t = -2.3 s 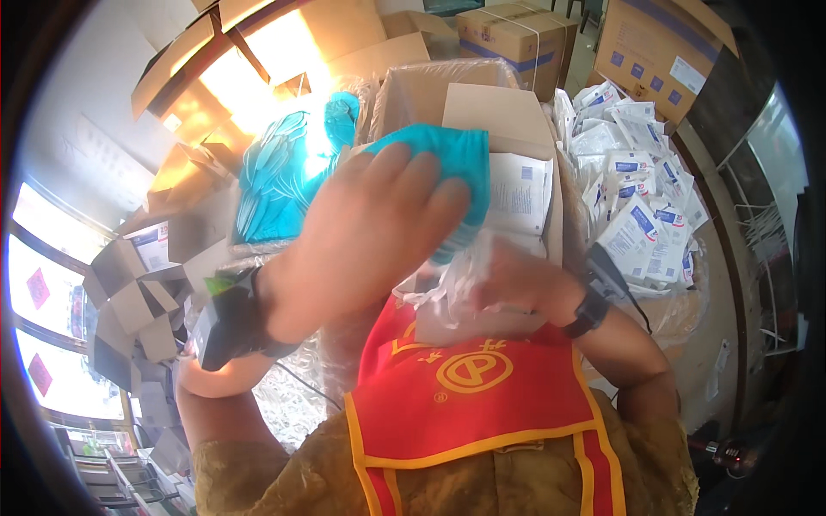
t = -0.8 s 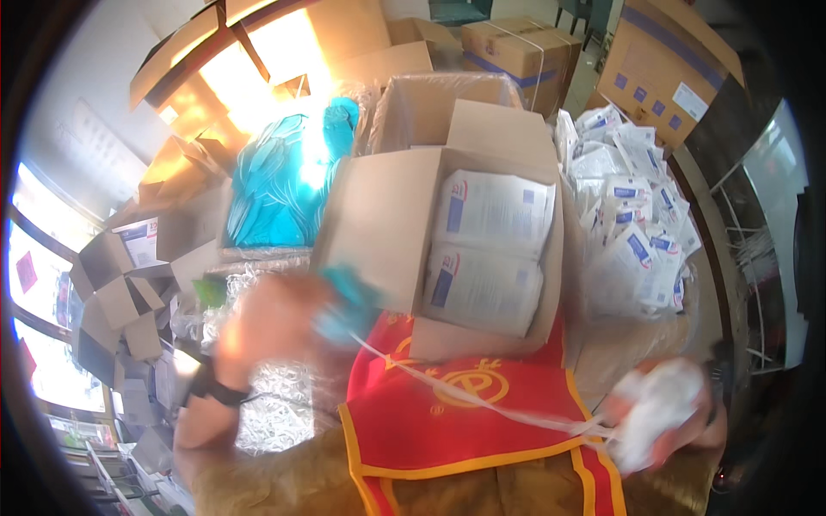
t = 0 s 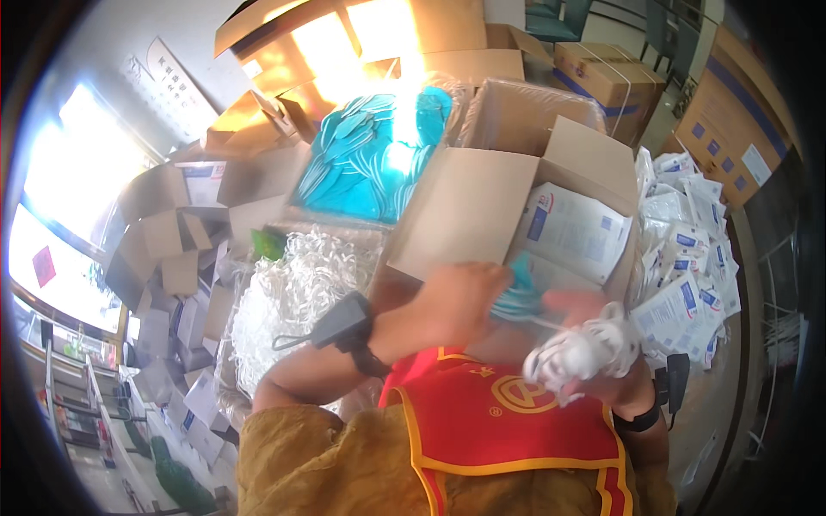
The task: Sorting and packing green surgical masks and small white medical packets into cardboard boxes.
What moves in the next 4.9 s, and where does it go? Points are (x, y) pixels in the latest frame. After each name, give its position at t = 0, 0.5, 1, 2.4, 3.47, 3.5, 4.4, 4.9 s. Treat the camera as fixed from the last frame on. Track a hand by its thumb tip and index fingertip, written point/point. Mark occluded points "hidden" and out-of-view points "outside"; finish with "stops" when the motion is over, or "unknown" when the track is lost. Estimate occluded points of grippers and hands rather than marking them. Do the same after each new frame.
stack of teal masks: (519, 290) (353, 148) (353, 135) (353, 135) hidden hidden hidden hidden
bundle of white elastic straps: (581, 352) (640, 321) (629, 323) hidden hidden hidden hidden hidden
white medical packet: (574, 232) (574, 232) (574, 232) (574, 232) (568, 236) (567, 237) (564, 313) (559, 323)
left hand: (488, 312)/(496, 282) (353, 152)/(345, 134) (411, 145)/(396, 141) (279, 272)/(276, 229) (541, 360)/(529, 346) (542, 362)/(529, 349) (542, 291)/(534, 281) (532, 301)/(532, 295)
right hand: (548, 390)/(546, 330) (627, 324)/(628, 314) (615, 332)/(622, 319) (550, 319)/(535, 301) (562, 235)/(569, 206) (561, 238)/(566, 207) (577, 294)/(579, 279) (565, 307)/(571, 300)

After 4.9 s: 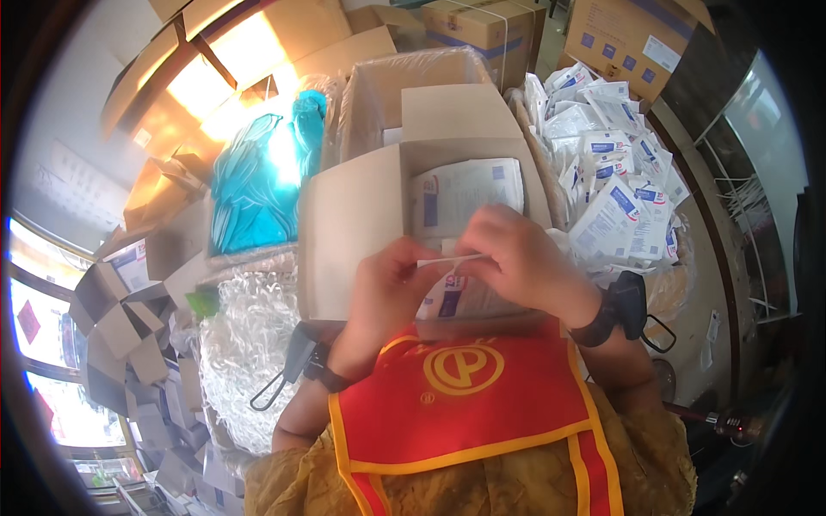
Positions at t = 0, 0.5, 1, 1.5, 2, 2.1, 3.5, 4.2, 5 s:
white medical packet: (465, 284) (472, 287) (466, 289) (473, 277) (468, 277) (466, 278) (467, 285) (471, 321) (466, 320)
left hand: (437, 269)/(434, 263) (444, 287)/(441, 280) (442, 269)/(430, 247) (433, 255)/(432, 254) (428, 235)/(431, 239) (426, 229)/(429, 235) (374, 198)/(374, 205) (446, 316)/(453, 279) (433, 357)/(444, 276)
right hand: (470, 264)/(473, 254) (481, 264)/(479, 251) (468, 273)/(471, 262) (482, 255)/(488, 240) (449, 248)/(452, 244) (450, 254)/(451, 250) (471, 347)/(472, 346) (451, 285)/(454, 280) (516, 299)/(508, 275)

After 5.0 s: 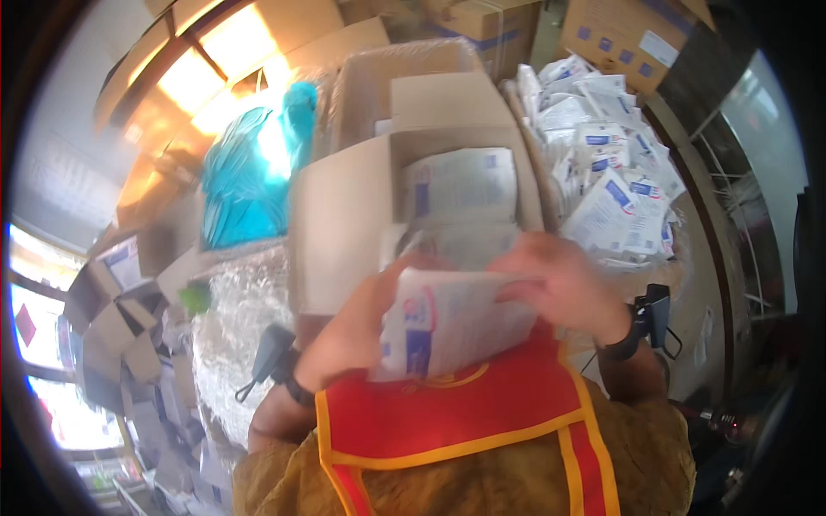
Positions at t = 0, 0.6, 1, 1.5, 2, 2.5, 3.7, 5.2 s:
white medical packet: (452, 317) (645, 144) (607, 122) stops
pair of teal masks: hidden (379, 227) (442, 213) (350, 181) (387, 259) (324, 320) (417, 287) (390, 295)
white medical packet: (460, 186) (460, 186) (460, 186) (460, 186) (460, 186) (451, 191) (455, 248) (458, 256)
left hand: (420, 354)/(429, 272) (344, 225)/(328, 218) (415, 211)/(396, 197) (335, 190)/(336, 183) (293, 201)/(325, 230) (274, 221)/(284, 265) (400, 215)/(396, 223) (391, 226)/(392, 221)
right hand: (504, 293)/(495, 269) (660, 163)/(657, 158) (554, 195)/(553, 170) (520, 289)/(511, 281) (446, 276)/(459, 264) (452, 188)/(454, 167) (469, 216)/(462, 199) (466, 249)/(464, 244)

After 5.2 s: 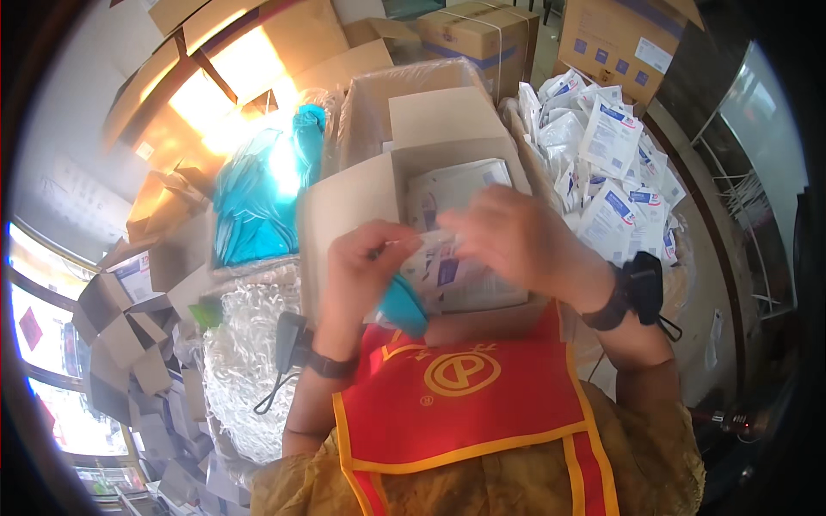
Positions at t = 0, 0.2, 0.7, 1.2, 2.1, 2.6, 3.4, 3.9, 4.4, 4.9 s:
white medical packet: (610, 137) (610, 137) (610, 137) (610, 137) (610, 137) (610, 137) (647, 191) (642, 218) stops
pair of teal masks: (403, 306) (424, 313) (372, 287) (395, 353) (395, 367) (394, 368) (376, 320) (427, 313) (375, 303) (403, 305)
white medical packet: (467, 268) (462, 267) (473, 266) (476, 302) (473, 313) (456, 317) (647, 191) (642, 218) stops
pair of teal masks: hidden hidden (446, 280) hidden hidden hidden (404, 234) (461, 223) (420, 207) (396, 270)
left hand: (405, 240)/(405, 235) (424, 250)/(424, 244) (368, 207)/(370, 215) (428, 307)/(446, 269) (448, 312)/(456, 275) (449, 309)/(455, 273) (376, 241)/(373, 229) (445, 237)/(430, 225) (383, 214)/(389, 205) (328, 202)/(374, 216)
right hand: (475, 262)/(473, 257) (458, 238)/(462, 234) (457, 332)/(457, 328) (492, 265)/(489, 262) (461, 266)/(471, 260) (460, 282)/(461, 254) (667, 210)/(665, 203) (539, 220)/(539, 194) (512, 298)/(518, 290) (433, 288)/(449, 280)

